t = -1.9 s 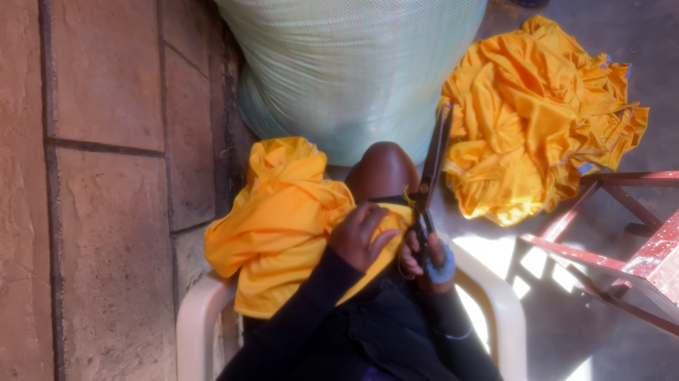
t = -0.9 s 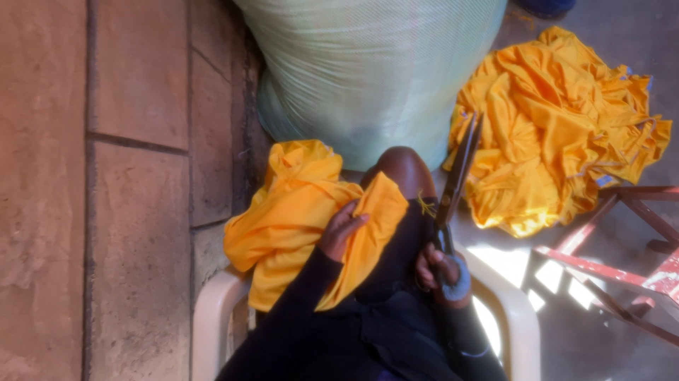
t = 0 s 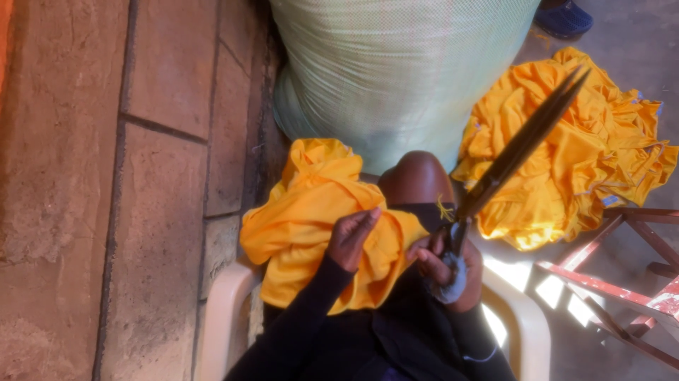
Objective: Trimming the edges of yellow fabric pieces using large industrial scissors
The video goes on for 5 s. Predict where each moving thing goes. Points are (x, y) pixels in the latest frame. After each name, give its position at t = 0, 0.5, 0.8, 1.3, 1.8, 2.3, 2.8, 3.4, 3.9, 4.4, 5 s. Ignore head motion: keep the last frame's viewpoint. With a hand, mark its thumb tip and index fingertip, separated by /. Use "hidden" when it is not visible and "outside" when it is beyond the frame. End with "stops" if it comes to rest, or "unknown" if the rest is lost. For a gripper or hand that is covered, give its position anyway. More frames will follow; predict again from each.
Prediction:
large metal scissors: (476, 198) (483, 206) (503, 209) (453, 206) (451, 205) (449, 204) (449, 204) (449, 205) (449, 207) (450, 206) (446, 304)
left hand: (376, 212)/(369, 233) (411, 227)/(415, 242) (416, 214)/(415, 208) (395, 214)/(396, 207) (413, 233)/(412, 220) (399, 220)/(397, 218) (372, 214)/(378, 209) (399, 236)/(400, 233) (395, 251)/(394, 242) (390, 252)/(386, 246) (384, 229)/(385, 230)
right hand: (420, 252)/(437, 255) (431, 250)/(454, 248) (445, 261)/(463, 262) (428, 242)/(431, 247) (424, 245)/(428, 252) (424, 243)/(428, 251) (426, 242)/(430, 249) (425, 242)/(428, 250) (424, 243)/(428, 251) (427, 246)/(430, 254) (505, 372)/(477, 366)

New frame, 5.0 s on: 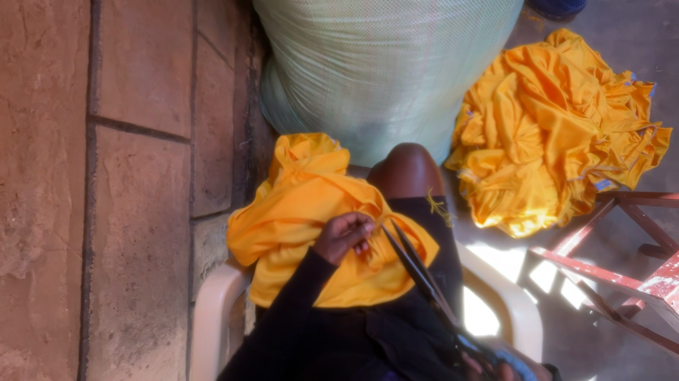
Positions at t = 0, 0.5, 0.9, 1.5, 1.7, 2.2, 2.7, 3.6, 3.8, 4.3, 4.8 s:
large metal scissors: (436, 300) (424, 288) (422, 284) (415, 192) (423, 192) (418, 192) (421, 258) (434, 298) (431, 302) (415, 295) (412, 289)
left hand: (371, 226)/(372, 227) (383, 232)/(383, 231) (382, 232)/(383, 230) (376, 222)/(379, 218) (350, 202)/(349, 194) (379, 225)/(378, 224) (367, 222)/(365, 226) (368, 223)/(367, 223) (369, 220)/(366, 223) (367, 221)/(368, 221) (355, 215)/(352, 213)
right hand: (494, 367)/(467, 360) (480, 348)/(441, 328) (469, 336)/(437, 336) (441, 258)/(406, 247) (441, 239)/(410, 243) (434, 243)/(408, 247) (471, 308)/(441, 313) (499, 362)/(458, 360) (496, 366)/(459, 363) (474, 350)/(444, 325) (471, 346)/(445, 337)

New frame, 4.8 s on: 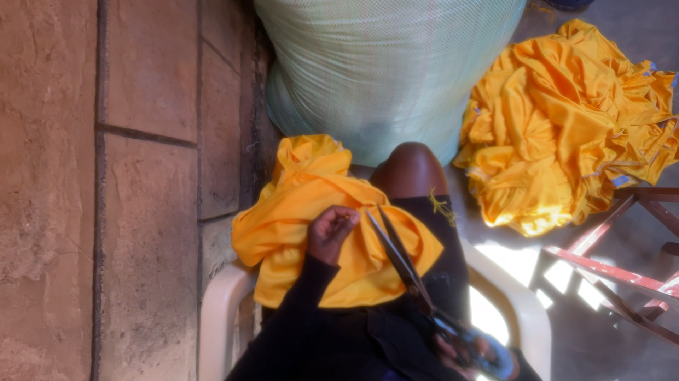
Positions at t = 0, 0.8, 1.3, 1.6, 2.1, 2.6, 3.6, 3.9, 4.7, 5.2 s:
large metal scissors: (418, 291) (397, 282) (415, 265) (431, 210) (433, 194) (429, 193) (458, 216) (466, 216) (365, 218) (420, 217)
yellow fabric garment: (310, 214) (311, 213) (333, 226) (312, 222) (315, 221) (316, 220) (318, 223) (302, 222) (314, 234) (320, 230)
left hand: (356, 217)/(354, 215) (356, 220)/(353, 221) (325, 211)/(324, 204) (359, 222)/(349, 198) (373, 227)/(379, 218) (397, 222)/(396, 214) (390, 226)/(389, 215) (341, 232)/(351, 239) (326, 288)/(316, 290) (343, 294)/(354, 285)
right hand: (479, 349)/(452, 340) (451, 322)/(430, 339) (474, 318)/(444, 328) (482, 286)/(440, 286) (458, 236)/(427, 247) (456, 238)/(427, 250) (491, 289)/(458, 283) (498, 288)/(463, 282) (397, 300)/(390, 287) (406, 280)/(408, 267)

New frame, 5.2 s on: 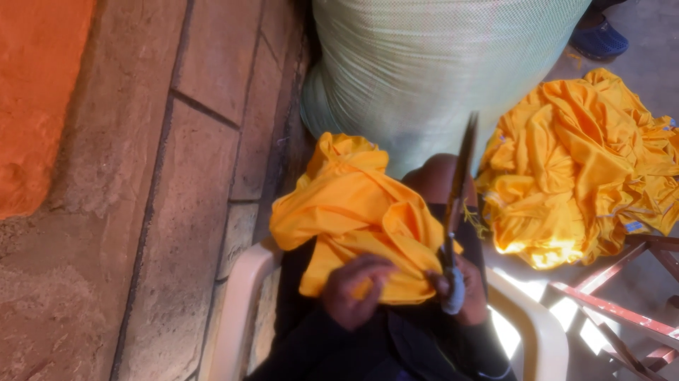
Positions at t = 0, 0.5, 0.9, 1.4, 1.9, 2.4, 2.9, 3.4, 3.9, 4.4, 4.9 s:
large metal scissors: (452, 220) (523, 246) (523, 218) (439, 177) (436, 178) (425, 182) (423, 183) (421, 182) (378, 181) stops
yellow fabric garment: (358, 217) (386, 229) (389, 225) (386, 222) (387, 223) (381, 222) (377, 219) (378, 224) (355, 221) (361, 232) (356, 228)
left hand: (383, 274)/(394, 267) (368, 184)/(361, 161) (362, 169)/(366, 167) (374, 188)/(381, 183) (376, 183)/(380, 182) (365, 198)/(364, 183) (321, 148)/(328, 139) (357, 217)/(355, 215) (370, 257)/(368, 258) (351, 195)/(365, 155) (322, 167)/(309, 138)
right hand: (432, 278)/(434, 267) (503, 298)/(501, 298) (492, 289)/(499, 272) (422, 210)/(426, 225) (421, 219)/(424, 231) (412, 221)/(417, 232) (410, 222)/(416, 232) (408, 222)/(415, 232) (373, 215)/(376, 220) stops

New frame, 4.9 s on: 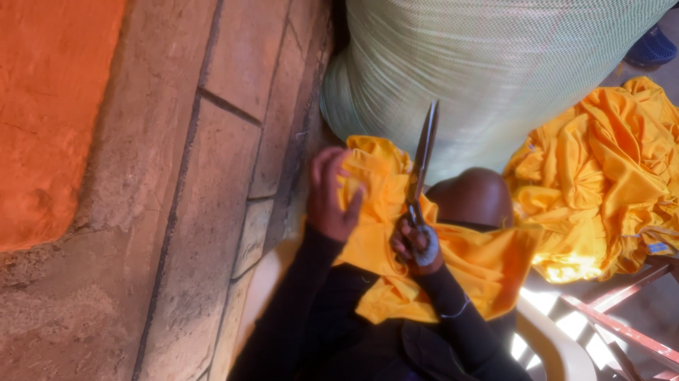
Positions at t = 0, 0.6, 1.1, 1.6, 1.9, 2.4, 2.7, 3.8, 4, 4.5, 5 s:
large metal scissors: (414, 193) (416, 192) (415, 192) (415, 191) (416, 190) (429, 191) (432, 196) (447, 208) stops
yellow fabric garment: (382, 241) (383, 240) (381, 241) (380, 241) (380, 239) (390, 239) (392, 242) (405, 244) stops
left hand: (359, 184)/(348, 152) (372, 173)/(376, 171) (387, 179)/(388, 154) (347, 186)/(334, 180) (346, 193)/(328, 213) (343, 187)/(342, 182) (355, 201)/(354, 192) (361, 192)/(362, 189) (380, 213)/(379, 187) (371, 202)/(374, 184) (351, 248)/(356, 245)
right hand: (403, 226)/(404, 233) (405, 226)/(405, 232) (403, 225)/(403, 231) (402, 224)/(404, 230) (404, 222)/(404, 227) (411, 233)/(414, 236) (415, 244)/(419, 246) (428, 247)/(431, 250) stops

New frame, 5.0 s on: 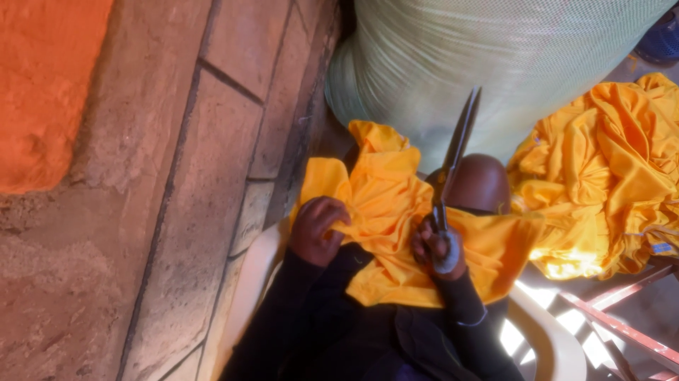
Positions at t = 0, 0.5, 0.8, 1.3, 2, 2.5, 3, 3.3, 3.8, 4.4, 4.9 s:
large metal scissors: (440, 194) (439, 192) (437, 192) (434, 190) (415, 184) (400, 187) (414, 177) (405, 185) (403, 181) (403, 182) (438, 200)
yellow fabric garment: (395, 226) (394, 224) (393, 223) (393, 228) (401, 256) (404, 258) (396, 257) (397, 256) (397, 258) (391, 258) (396, 254)
left hand: (344, 226)/(349, 223) (354, 231)/(357, 226) (339, 214)/(343, 206) (357, 247)/(356, 238) (376, 245)/(372, 215) (354, 174)/(352, 171) (368, 210)/(366, 173) (364, 208)/(355, 172) (357, 187)/(359, 180) (372, 195)/(364, 171) (389, 191)/(382, 164)
right hand: (422, 231)/(425, 234) (421, 230)/(423, 235) (419, 231)/(421, 235) (416, 227)/(418, 229) (395, 218)/(396, 226) (382, 217)/(383, 225) (391, 223)/(398, 225) (381, 225)/(386, 223) (382, 220)/(387, 220) (385, 221)/(388, 222) (415, 236)/(420, 239)

